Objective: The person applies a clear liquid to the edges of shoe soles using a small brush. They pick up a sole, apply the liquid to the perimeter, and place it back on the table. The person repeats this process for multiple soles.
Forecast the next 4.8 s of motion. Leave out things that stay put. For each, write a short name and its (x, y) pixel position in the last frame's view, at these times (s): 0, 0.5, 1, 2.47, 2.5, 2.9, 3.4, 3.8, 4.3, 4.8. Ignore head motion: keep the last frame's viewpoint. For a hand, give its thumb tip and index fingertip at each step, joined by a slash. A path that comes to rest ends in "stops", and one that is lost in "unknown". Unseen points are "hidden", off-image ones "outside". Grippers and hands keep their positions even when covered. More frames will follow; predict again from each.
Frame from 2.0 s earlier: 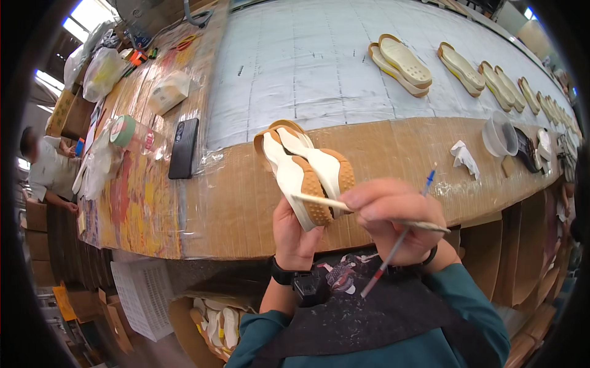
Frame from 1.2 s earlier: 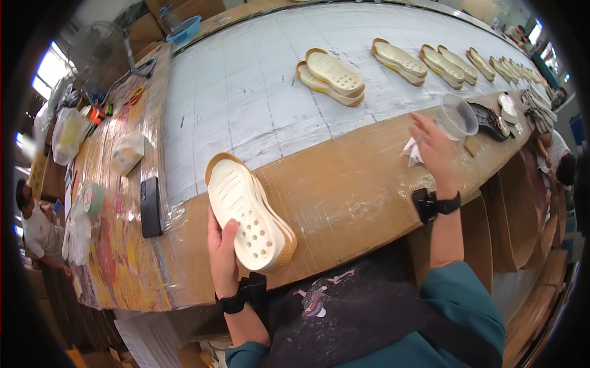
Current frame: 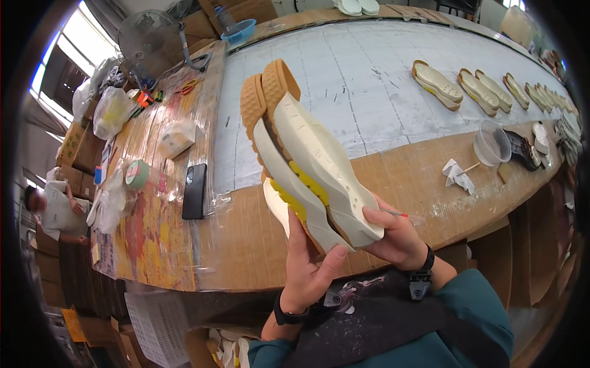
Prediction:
pair of white and tan shoe soles: (276, 202) (276, 202) (276, 202) (287, 224) (288, 229) (277, 237) (307, 286) (224, 328) hidden hidden
pair of white and tan shoe soles: hidden hidden hidden (309, 225) (310, 231) (301, 224) (249, 270) (221, 293) hidden hidden
pair of white and tan shoe soles: (304, 161) (272, 196) (264, 226) (251, 216) (249, 220) (238, 237) (260, 262) (223, 359) hidden hidden
thin pen with blue tip: (395, 213) (390, 253) (349, 255) (316, 227) (317, 228) (299, 248) (272, 276) (246, 302) (283, 283) (392, 163)
left hand: (343, 249)/(290, 199) (321, 246)/(300, 199) (277, 254)/(273, 219) (242, 217)/(245, 200) (236, 222)/(240, 207) (225, 237)/(243, 224) (226, 273)/(239, 240) (218, 342)/(216, 325) (246, 333)/(249, 332) (289, 235)/(291, 229)
right hand: (369, 207)/(341, 189) (364, 236)/(366, 209) (313, 293)/(310, 185) (304, 217)/(303, 198) (302, 218)/(301, 199) (289, 225)/(284, 221) (286, 240)/(276, 236) (225, 312)/(213, 291) (262, 295)/(255, 285) (326, 180)/(319, 178)

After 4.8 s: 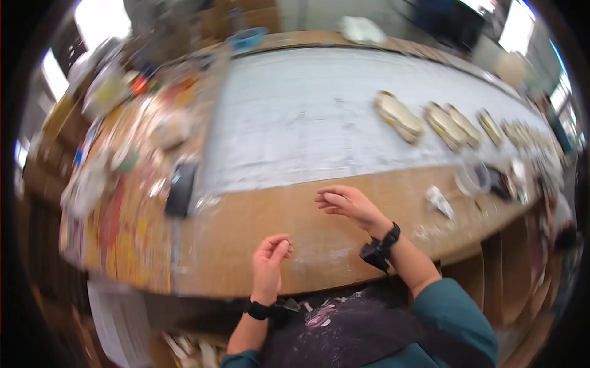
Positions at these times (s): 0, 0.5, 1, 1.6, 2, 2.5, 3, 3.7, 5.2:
pair of white and tan shoe soles: (398, 117) (395, 122) (335, 150) (318, 204) (325, 202) (291, 234) (298, 233) (287, 230) (306, 231)
thin pen with blue tip: (387, 188) (426, 141) (410, 169) (361, 239) (375, 254) (365, 275) (357, 263) (443, 200) (462, 235)
left hand: (285, 244)/(287, 238) (314, 224)/(319, 226) (333, 208)/(308, 183) (328, 245)/(297, 208) (319, 257)/(301, 223) (277, 236)/(300, 219) (283, 238)/(299, 218) (281, 232)/(297, 217) (294, 235)/(310, 223)
right hand: (328, 195)/(319, 192) (417, 127)/(429, 134) (360, 173)/(352, 167) (345, 230)/(328, 213) (353, 235)/(343, 212) (333, 296)/(351, 229) (329, 266)/(339, 209) (432, 205)/(433, 200) (453, 199)/(454, 194)

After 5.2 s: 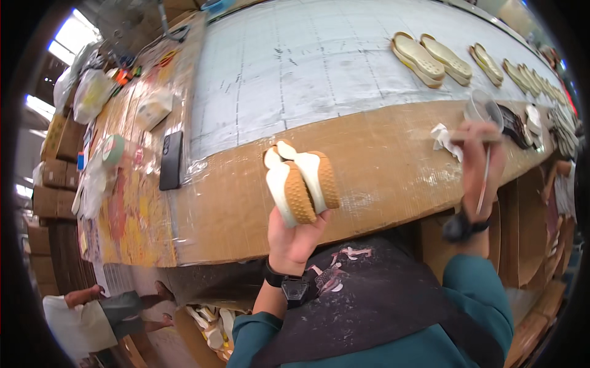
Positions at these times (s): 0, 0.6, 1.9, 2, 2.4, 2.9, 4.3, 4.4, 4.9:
pair of white and tan shoe soles: (300, 182) (288, 188) (311, 189) (314, 189) (349, 165) (356, 176) (344, 200) (346, 195) (330, 186)
pair of white and tan shoe soles: (417, 60) (417, 60) (417, 60) (417, 60) (417, 60) (417, 60) (417, 60) (417, 60) (395, 55)
small wooden brush: (466, 137) (327, 203) (473, 130) stops
thin pen with blue tip: (484, 179) (369, 228) hidden hidden (390, 201) (401, 178) (398, 217) (392, 202) (401, 140)
left hand: (285, 189)/(301, 172) (286, 191)/(303, 174) (300, 195)/(320, 183) (300, 195)/(322, 181) (333, 204)/(324, 174) (328, 204)/(324, 172) (316, 201)/(320, 191) (317, 194)/(316, 177) (317, 200)/(295, 178)
right hand: (471, 132)/(471, 127) (330, 212)/(336, 196) (464, 136)/(462, 125) (469, 139)/(466, 126) (377, 186)/(370, 150) (366, 168)/(343, 165) (368, 202)/(352, 184) (365, 193)/(350, 179) (404, 69)/(409, 65)

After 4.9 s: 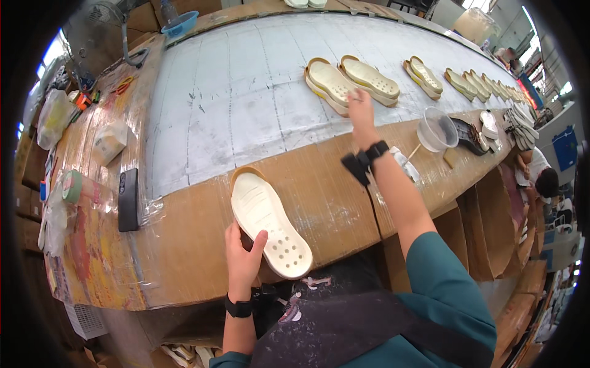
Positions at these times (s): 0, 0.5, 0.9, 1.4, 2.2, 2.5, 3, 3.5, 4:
pair of white and tan shoe soles: (269, 223) (269, 218) (269, 218) (269, 218) (269, 218) (269, 218) (269, 218) (269, 218) (293, 240)
pair of white and tan shoe soles: (332, 86) (303, 100) (238, 199) (255, 215) (244, 228) (234, 229) (217, 242) (223, 226) (258, 223)
thin pen with blue tip: (338, 171) (342, 129) (319, 233) (323, 231) (317, 241) (303, 272) (326, 284) (338, 269) (304, 234)
left hand: (262, 234)/(241, 215) (260, 229)/(230, 201) (274, 244)/(239, 208) (242, 252)/(244, 213) (221, 235)/(240, 206) (211, 241)/(232, 208) (202, 262)/(224, 224) (211, 251)/(234, 223) (238, 239)/(237, 218)
right hand: (344, 97)/(349, 92) (328, 121)/(321, 117) (292, 219)/(278, 190) (297, 228)/(278, 205) (295, 246)/(278, 191) (269, 293)/(287, 199) (292, 295)/(277, 228) (306, 271)/(292, 233) (284, 233)/(283, 200)

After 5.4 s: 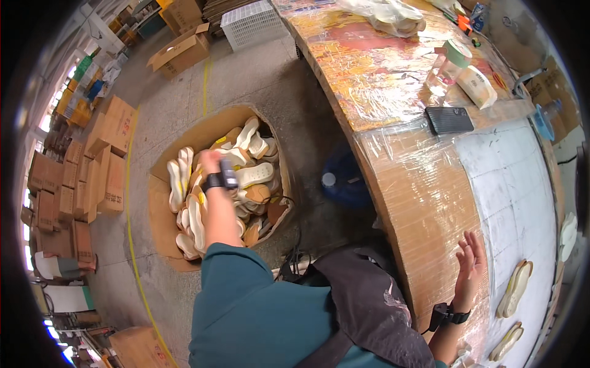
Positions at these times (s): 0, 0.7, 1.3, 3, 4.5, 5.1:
pair of white and tan shoe soles: (514, 289) (514, 289) (519, 260) (507, 279) (523, 288) (482, 268)
pair of white and tan shoe soles: (506, 341) (506, 341) (506, 341) (506, 341) (506, 341) (510, 326)
thin pen with blue tip: hidden hidden hidden (457, 312) (452, 323) (459, 316)
left hand: (221, 141)/(231, 147) (450, 249)/(453, 250) (470, 269)/(479, 253) (483, 273)/(489, 247) (478, 250)/(486, 256) (438, 225)/(442, 213)
right hand: (472, 252)/(477, 238) (507, 309)/(507, 312) (495, 285)/(497, 278) (473, 295)/(482, 281) (436, 308)/(480, 295) (500, 341)/(491, 350)

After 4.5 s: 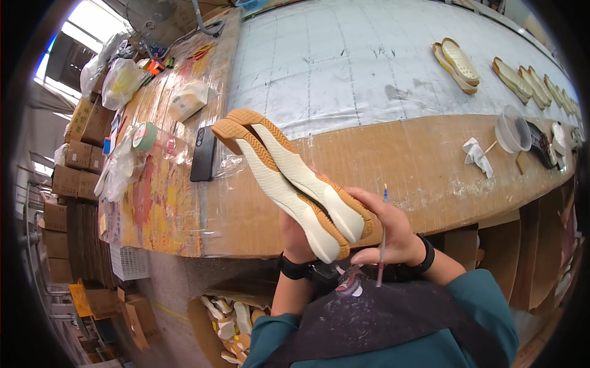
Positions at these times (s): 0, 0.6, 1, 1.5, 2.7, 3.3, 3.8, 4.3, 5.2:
pair of white and tan shoe soles: (295, 184) (320, 180) (315, 164) (315, 164) (315, 164) (315, 164) (315, 164) (315, 164) (260, 148)
pair of white and tan shoe soles: (456, 65) (448, 63) (436, 60) (292, 129) (263, 208) (329, 206) (340, 196) (284, 210) (268, 219)
thin pen with blue tip: (383, 237) (382, 216) (382, 202) (381, 187) (368, 250) (352, 226) (382, 222) (367, 249) hidden
left hand: (283, 204)/(309, 169) (291, 202)/(284, 190) (272, 203)/(258, 188) (341, 198)/(293, 158) (270, 206)/(294, 182) (279, 200)/(295, 173) (282, 198)/(293, 176) (254, 199)/(281, 169) (274, 204)/(283, 182)
right hand: (351, 259)/(352, 192) (464, 75)/(475, 85) (441, 68)/(443, 70) (350, 177)/(338, 150) (338, 261)/(337, 214) (318, 241)/(337, 161) (342, 223)/(341, 167) (333, 267)/(322, 214) (316, 220)/(317, 178)

